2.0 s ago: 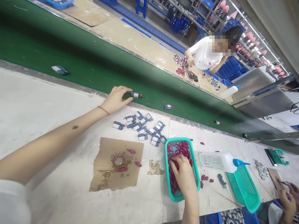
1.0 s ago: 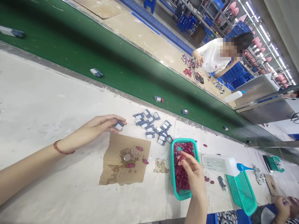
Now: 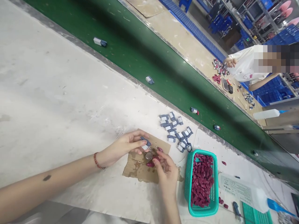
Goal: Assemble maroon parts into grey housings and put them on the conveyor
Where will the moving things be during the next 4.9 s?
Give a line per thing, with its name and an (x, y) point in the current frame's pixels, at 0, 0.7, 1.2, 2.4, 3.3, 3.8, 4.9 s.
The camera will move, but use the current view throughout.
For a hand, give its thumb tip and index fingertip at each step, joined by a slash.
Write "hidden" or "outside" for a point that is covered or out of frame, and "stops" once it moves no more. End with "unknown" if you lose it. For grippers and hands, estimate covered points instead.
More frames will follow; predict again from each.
grey housing: (145, 143) (149, 146) (151, 150) (172, 122) (208, 130) (233, 136) (233, 136)
grey housing: hidden hidden hidden hidden hidden (165, 146) (152, 152)
maroon part: (154, 158) (149, 159) (159, 157) (164, 124) (192, 122) (205, 122) (205, 122)
maroon part: hidden hidden hidden hidden (216, 172) (175, 167) (162, 157)
left hand: (150, 142)/(150, 139) (151, 147)/(151, 145) (153, 149)/(148, 151) (172, 126)/(169, 121) (194, 113)/(192, 116) (160, 142)/(157, 142) (153, 159)/(156, 151)
right hand: (156, 158)/(154, 154) (153, 156)/(147, 160) (164, 154)/(159, 157) (185, 167)/(180, 159) (207, 168)/(205, 167) (171, 161)/(168, 166) (167, 155)/(164, 162)

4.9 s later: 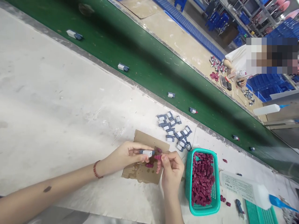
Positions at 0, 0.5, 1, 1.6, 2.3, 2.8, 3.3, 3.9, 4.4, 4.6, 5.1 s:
grey housing: (147, 152) (146, 154) (176, 142) (199, 106) stops
grey housing: (171, 95) (171, 95) (171, 95) (169, 111) (164, 139) (143, 144) (146, 155) (144, 160) (177, 155) (184, 118) (188, 117)
maroon part: (158, 157) (152, 155) (181, 146) (200, 104) stops
maroon part: hidden hidden hidden hidden (178, 167) (148, 159) (153, 162) (150, 162) (184, 160) (190, 122) (193, 121)
left hand: (150, 159)/(154, 151) (150, 159)/(155, 155) (169, 143)/(169, 138) (193, 116)/(195, 113) (163, 137)/(160, 132) (147, 142)/(148, 135) (147, 153)/(148, 148) (148, 158)/(148, 154) (168, 151)/(166, 145) (180, 120)/(177, 117) (193, 117)/(196, 115)
right hand: (164, 154)/(162, 162) (156, 153)/(154, 159) (187, 164)/(181, 161) (201, 162)/(198, 161) (167, 164)/(164, 164) (152, 159)/(145, 165) (160, 158)/(156, 158) (153, 159)/(149, 161) (171, 161)/(168, 153) (191, 170)/(188, 162) (200, 162)/(195, 158)

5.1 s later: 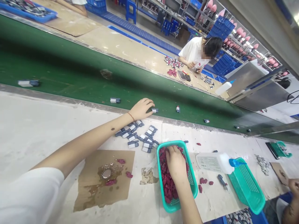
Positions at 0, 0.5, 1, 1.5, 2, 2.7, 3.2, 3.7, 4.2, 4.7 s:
grey housing: (148, 117) (170, 117) (188, 118) stops
grey housing: (155, 111) (151, 109) (104, 152) (105, 159) (102, 165) (91, 169) (137, 107) (148, 109) stops
grey housing: (115, 100) (115, 100) (115, 100) (115, 100) (115, 100) (115, 100) (115, 100) (169, 113) (139, 129) (111, 145)
maroon part: (152, 119) (173, 120) (189, 121) stops
maroon part: hidden (157, 161) (89, 170) (90, 167) (76, 167) (77, 169) (142, 108) (153, 110) stops
maroon part: hidden hidden hidden hidden hidden hidden hidden hidden (145, 169) (90, 171)
left hand: (152, 112)/(154, 109) (152, 115)/(152, 114) (83, 156)/(92, 149) (83, 164)/(90, 158) (88, 168)/(99, 162) (87, 172)/(101, 167) (141, 109)/(142, 109) (172, 117)/(174, 113) (138, 129)/(136, 135) (84, 150)/(94, 142)
right hand: (168, 152)/(164, 150) (160, 161)/(159, 155) (104, 167)/(104, 175) (103, 164)/(104, 172) (96, 160)/(104, 167) (94, 163)/(97, 170) (167, 161)/(163, 158) (176, 152)/(172, 152) (144, 170)/(144, 166) (101, 171)/(93, 174)

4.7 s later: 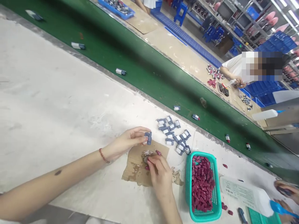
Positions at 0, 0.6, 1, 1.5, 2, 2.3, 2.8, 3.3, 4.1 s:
grey housing: (148, 138) (147, 144) (147, 157) (146, 164) (160, 129) (185, 130) (212, 131) stops
grey housing: (177, 108) (177, 108) (177, 108) (177, 108) (177, 108) (177, 108) (165, 121) (155, 132) (141, 146)
maroon part: (147, 159) (153, 160) (157, 159) (152, 167) (166, 132) (187, 133) (215, 134) stops
maroon part: hidden hidden hidden hidden hidden hidden hidden (191, 172) (147, 156)
left hand: (151, 140)/(151, 134) (151, 143)/(151, 150) (151, 155)/(145, 164) (152, 163)/(144, 169) (175, 135)/(176, 134) (185, 113)/(187, 112) (209, 134)/(211, 135) (163, 134)/(162, 132) (144, 144)/(147, 138)
right hand: (152, 162)/(145, 161) (155, 159)/(151, 159) (157, 158)/(157, 156) (154, 164)/(152, 164) (187, 173)/(183, 166) (206, 171)/(200, 166) (204, 169)/(202, 167) (169, 170)/(167, 169) (153, 159)/(149, 164)

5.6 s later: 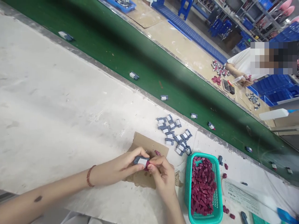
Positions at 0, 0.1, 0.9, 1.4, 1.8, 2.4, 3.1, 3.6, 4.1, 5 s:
grey housing: (141, 161) (145, 161) (197, 117) stops
grey housing: (194, 116) (194, 116) (194, 116) (194, 116) hidden hidden (143, 150) (145, 147) (144, 146) (146, 159)
maroon part: (148, 164) (153, 165) (178, 102) (200, 119) stops
maroon part: hidden hidden hidden hidden hidden hidden (196, 179) (149, 159) (144, 159) (149, 156)
left hand: (146, 164)/(148, 162) (149, 164)/(151, 163) (183, 113)/(183, 110) (192, 134)/(190, 132) (213, 136)/(216, 133) unknown
right hand: (150, 164)/(148, 166) (154, 163)/(151, 166) (206, 191)/(201, 182) (213, 180)/(207, 172) (208, 172)/(202, 172) (205, 173)/(200, 167) (197, 178)/(195, 175) (150, 158)/(147, 164) (145, 157)/(143, 165) (152, 151)/(151, 160)

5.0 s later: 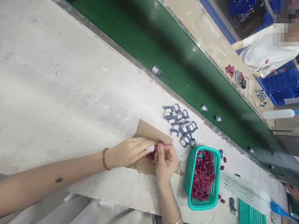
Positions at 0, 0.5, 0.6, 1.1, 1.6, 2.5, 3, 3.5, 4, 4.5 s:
grey housing: (150, 148) (152, 154) (156, 153) (187, 100) (217, 121) stops
grey housing: (204, 108) (204, 108) (204, 108) (204, 108) (204, 108) (211, 139) (161, 143) (163, 148) (158, 137) (157, 140)
maroon part: (156, 148) (157, 155) (162, 154) (192, 103) (215, 123) stops
maroon part: hidden hidden hidden hidden hidden hidden hidden (191, 165) (155, 150) (160, 151)
left hand: (150, 149)/(157, 149) (152, 155)/(159, 154) (155, 154)/(162, 153) (189, 103)/(191, 99) (199, 122)/(189, 117) (220, 137)/(207, 130) (173, 141)/(162, 135) (164, 152)/(160, 140) (157, 141)/(158, 131) (152, 141)/(160, 138)
right hand: (161, 144)/(157, 152) (162, 151)/(154, 160) (167, 151)/(158, 159) (183, 158)/(171, 159) (168, 164)/(162, 166) (218, 180)/(212, 177) (216, 175)/(211, 169) (195, 163)/(188, 163) (157, 151)/(151, 151) (164, 148)/(160, 151)

